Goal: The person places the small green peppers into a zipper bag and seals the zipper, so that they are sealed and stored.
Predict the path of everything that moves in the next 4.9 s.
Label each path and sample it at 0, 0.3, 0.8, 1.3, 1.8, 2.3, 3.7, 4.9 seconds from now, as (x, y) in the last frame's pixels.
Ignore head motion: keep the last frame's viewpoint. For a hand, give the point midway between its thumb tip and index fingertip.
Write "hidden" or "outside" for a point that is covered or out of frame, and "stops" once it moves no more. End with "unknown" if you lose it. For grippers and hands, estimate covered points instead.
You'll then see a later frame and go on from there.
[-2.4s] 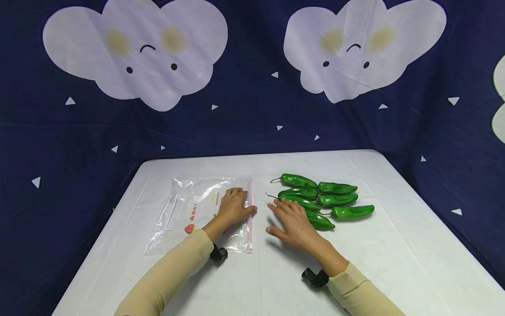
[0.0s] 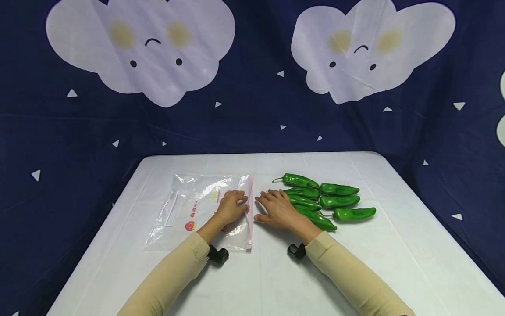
left hand: (249, 202) (249, 203) (248, 204) (247, 206) (246, 205) (245, 204) (241, 201) (234, 195)

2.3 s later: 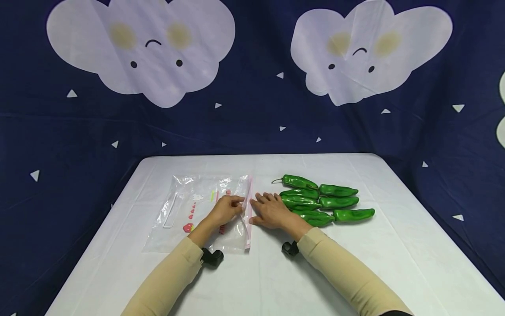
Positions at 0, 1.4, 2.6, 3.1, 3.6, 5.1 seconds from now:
left hand: (244, 205) (240, 202) (233, 196) (228, 193) (225, 192) (221, 191)

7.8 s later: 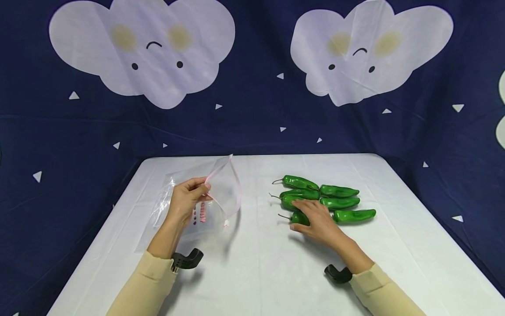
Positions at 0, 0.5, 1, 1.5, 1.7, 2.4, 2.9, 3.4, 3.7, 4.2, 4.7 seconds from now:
green pepper: (309, 219) (309, 220) (311, 220) (311, 222) (312, 222) (310, 224) (305, 218) (298, 209) (293, 203) (282, 199) (272, 196)
right hand: (292, 214) (305, 217) (313, 221) (318, 224) (319, 224) (321, 223) (316, 218) (308, 210) (304, 204) (293, 198) (283, 194)

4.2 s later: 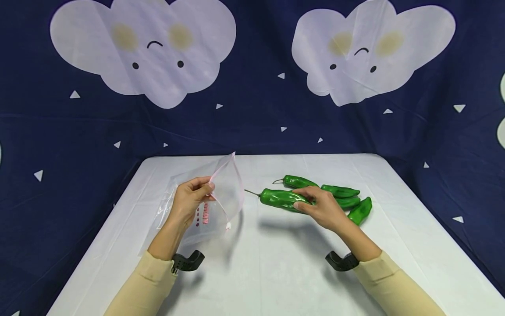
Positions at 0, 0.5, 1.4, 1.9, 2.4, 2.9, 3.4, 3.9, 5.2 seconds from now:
green pepper: (282, 199) (272, 196) (257, 192) (249, 191) (246, 189) (245, 191) (242, 190) (238, 192) (229, 193)
right hand: (294, 198) (283, 194) (265, 190) (258, 188) (254, 187) (252, 187) (247, 186) (242, 184) (235, 185)

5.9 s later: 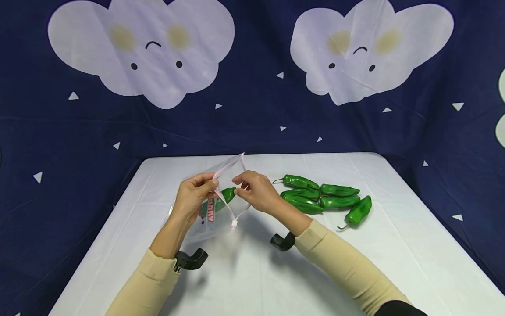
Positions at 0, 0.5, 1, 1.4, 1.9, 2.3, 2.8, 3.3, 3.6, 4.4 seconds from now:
right hand: (234, 187) (246, 187) (264, 190) (279, 194) (303, 196) (327, 197) (350, 199) (360, 199) (362, 199) (368, 208)

